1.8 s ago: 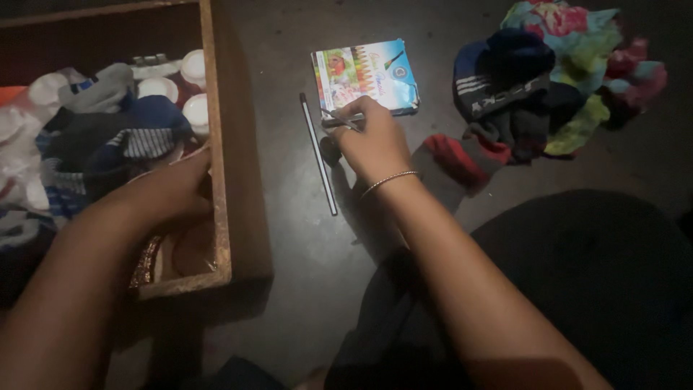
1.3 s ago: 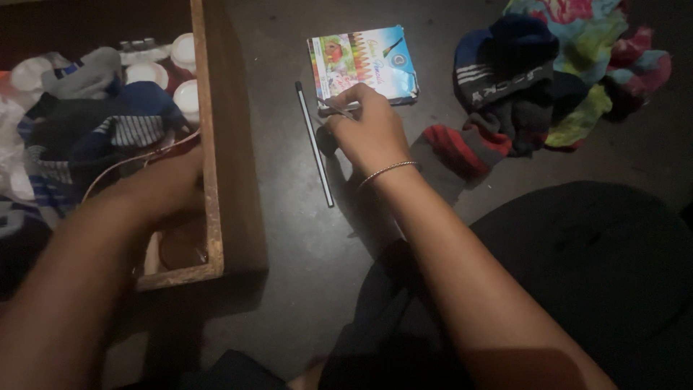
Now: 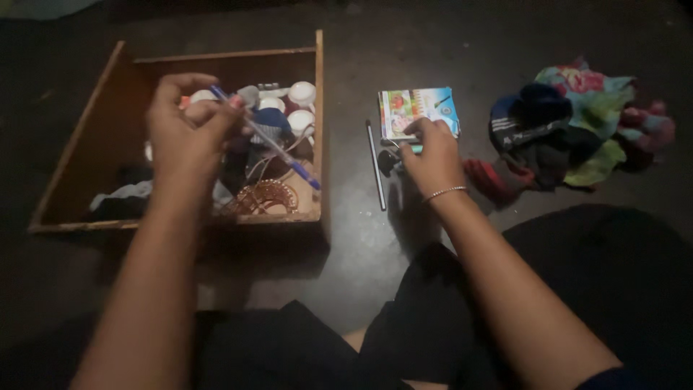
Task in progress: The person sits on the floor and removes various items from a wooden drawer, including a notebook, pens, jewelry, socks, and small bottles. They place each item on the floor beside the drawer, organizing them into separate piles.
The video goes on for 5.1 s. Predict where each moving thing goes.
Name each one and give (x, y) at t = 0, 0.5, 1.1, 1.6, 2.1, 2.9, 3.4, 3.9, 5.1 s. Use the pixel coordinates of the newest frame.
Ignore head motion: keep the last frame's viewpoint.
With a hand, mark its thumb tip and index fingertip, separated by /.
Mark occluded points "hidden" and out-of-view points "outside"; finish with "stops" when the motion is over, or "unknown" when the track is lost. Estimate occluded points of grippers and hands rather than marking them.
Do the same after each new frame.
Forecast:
blue ballpoint pen: (265, 138) (344, 186) (446, 162) (440, 133) hidden hidden hidden hidden hidden
left hand: (236, 102)/(214, 79) (318, 140)/(303, 113) (302, 184)/(303, 165) (324, 191)/(321, 161) (328, 179)/(328, 182) (316, 191)/(316, 182) (315, 192)/(318, 185) (317, 196)/(318, 176) (323, 194)/(322, 192)
right hand: (404, 144)/(410, 130) (339, 156)/(318, 167) (445, 125)/(439, 134) (416, 161)/(447, 127) (401, 160)/(433, 130) (400, 160)/(430, 133) (398, 161)/(425, 138) stops

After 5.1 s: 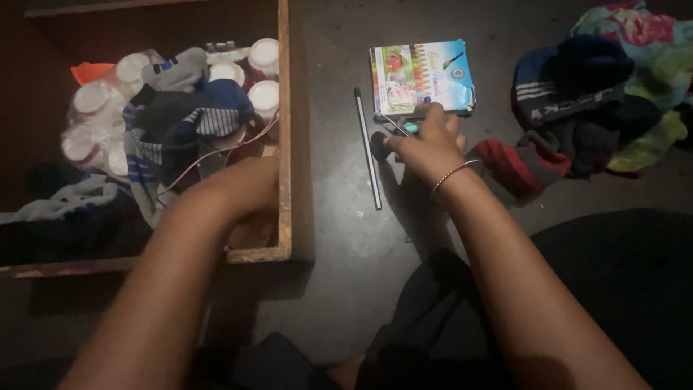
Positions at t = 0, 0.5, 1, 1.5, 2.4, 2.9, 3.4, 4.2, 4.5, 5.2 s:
black pen cap: hidden hidden hidden hidden (289, 116) (354, 88) (375, 128) hidden hidden hidden
beaded gold tiara: hidden hidden hidden hidden (228, 205) (228, 205) (251, 191) (241, 174) (204, 125) (312, 160)
left hand: (298, 193)/(298, 187) (293, 205)/(299, 201) (266, 215)/(276, 196) (277, 210)/(278, 184) (248, 115)/(243, 113) (238, 92)/(241, 99) (247, 174)/(242, 165) (227, 170)/(216, 150) (185, 117)/(172, 122) (180, 85)/(256, 88)
right hand: (387, 145)/(421, 109) (385, 144)/(420, 108) (385, 145)/(420, 109) (384, 144)/(419, 108) (321, 141)/(306, 122) (373, 83)/(362, 100) (388, 137)/(374, 123) (387, 120)/(378, 105) (381, 99)/(374, 87) (357, 121)/(329, 88)

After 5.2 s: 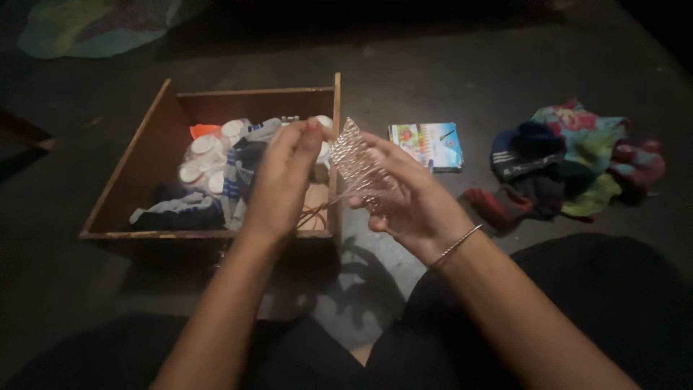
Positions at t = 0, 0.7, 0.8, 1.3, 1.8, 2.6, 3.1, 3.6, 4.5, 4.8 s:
beaded gold tiara: (355, 165) (501, 117) (498, 118) (481, 170) (471, 171) (469, 160) (513, 154) (485, 215) (489, 191) (498, 175)
red bangles: (312, 220) (312, 220) (312, 220) (312, 220) (321, 202) (312, 216) (310, 219) (292, 209) (296, 179) (280, 162)
left hand: (308, 130)/(325, 139) (324, 152)/(334, 175) (297, 152)/(307, 168) (296, 220)/(299, 212) (305, 221)/(299, 208) (313, 232)/(299, 224) (312, 236)/(305, 218) (300, 189)/(298, 187) (297, 172)/(295, 166) (263, 128)/(265, 123)
right hand: (376, 153)/(362, 143) (530, 92)/(494, 93) (514, 96)/(489, 103) (482, 178)/(482, 178) (468, 179)/(464, 174) (475, 165)/(477, 164) (565, 147)/(562, 152) (500, 210)/(491, 212) (501, 171)/(501, 181) (477, 186)/(489, 186)

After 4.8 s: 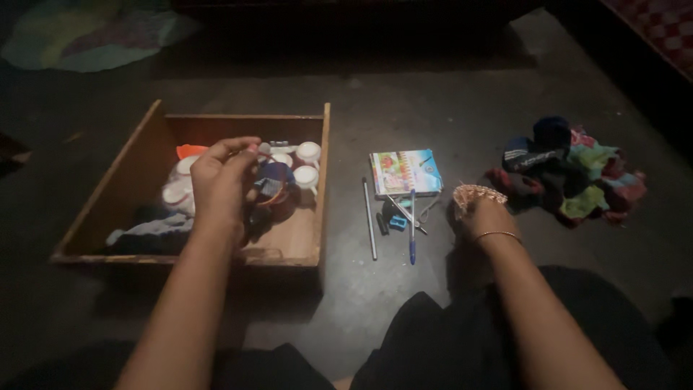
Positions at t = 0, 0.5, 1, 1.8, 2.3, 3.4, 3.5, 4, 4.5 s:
red bangles: (271, 182) (310, 196) (391, 189) (400, 241) (388, 244) stops
left hand: (253, 148)/(255, 143) (297, 157)/(304, 147) (298, 165)/(300, 166) (294, 257)/(285, 254) (290, 278)/(291, 273) (347, 196)/(347, 187) (354, 203)/(350, 195) (324, 193)/(322, 191) (277, 186)/(273, 189)
right hand: (458, 208)/(469, 209) (401, 176)/(385, 165) (415, 191)/(409, 178) (422, 256)/(423, 239) (414, 215)/(418, 208) (364, 192)/(354, 192) (363, 192)/(358, 193) (442, 222)/(438, 213) (432, 225)/(438, 217)

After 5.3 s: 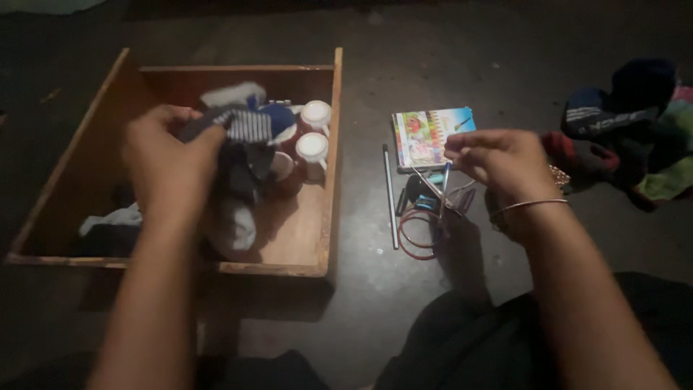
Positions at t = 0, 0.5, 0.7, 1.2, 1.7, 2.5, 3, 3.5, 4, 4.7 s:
navy and charcoal socks with white stripes: (240, 141) (424, 126) (441, 121) (488, 102) (606, 114) (513, 103) (538, 77) (529, 124) (518, 114) (518, 114)
grey sock with blue markings: (233, 100) (431, 50) (430, 45) (445, 49) (274, 82) (462, 87) (483, 89) (468, 119) (458, 98) (458, 98)
black sock: (110, 241) (110, 241) (110, 241) (110, 241) (110, 241) (110, 241) (110, 241) (110, 241) (149, 230) (148, 209)
left hand: (218, 138)/(203, 123) (371, 150)/(373, 116) (390, 152)/(381, 102) (423, 183)/(396, 113) (250, 89)/(261, 83) (319, 112)/(323, 101) (276, 134)/(275, 131) (237, 168)/(228, 158) (189, 238)/(199, 225) (148, 164)/(146, 162)
right hand: (464, 154)/(452, 141) (374, 208)/(381, 144) (404, 175)/(411, 136) (444, 148)/(430, 128) (593, 115)/(567, 71) (478, 145)/(499, 93) (508, 114)/(552, 72) (484, 150)/(514, 114) (448, 164)/(455, 142) (435, 140)/(424, 138)

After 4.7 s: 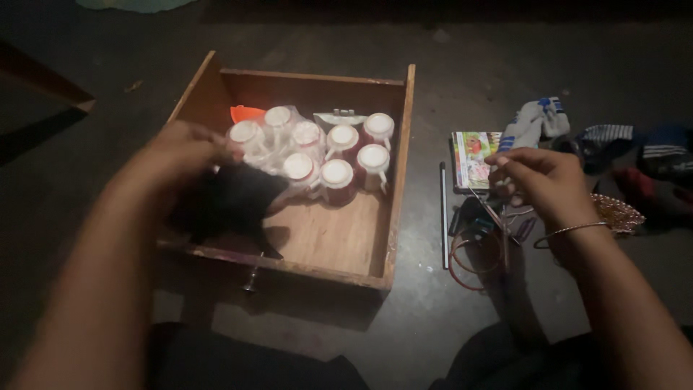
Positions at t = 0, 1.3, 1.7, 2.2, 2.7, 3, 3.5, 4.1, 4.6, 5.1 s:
black sock: (230, 200) (244, 113) (438, 160) (449, 175) (422, 149) (433, 146) (598, 123) (593, 104) (593, 104) hidden
grey sock with blue bands: hidden (266, 212) (265, 208) (265, 208) (265, 208) (265, 208) (267, 199) (267, 189) (405, 178) (602, 104)
left hand: (233, 160)/(228, 158) (218, 67)/(253, 77) (457, 198)/(441, 147) (432, 194)/(424, 173) (402, 154)/(374, 127) (401, 150)/(417, 132) (292, 207)/(269, 168) (271, 157)/(252, 146) (366, 146)/(380, 139) (346, 144)/(354, 139)
right hand: (505, 164)/(491, 160) (556, 124)/(514, 126) (475, 175)/(442, 175) (528, 141)/(467, 156) (449, 153)/(448, 121) (410, 191)/(431, 116) (600, 110)/(614, 108) (553, 109)/(534, 104) (382, 248)/(379, 161) (584, 145)/(592, 95)

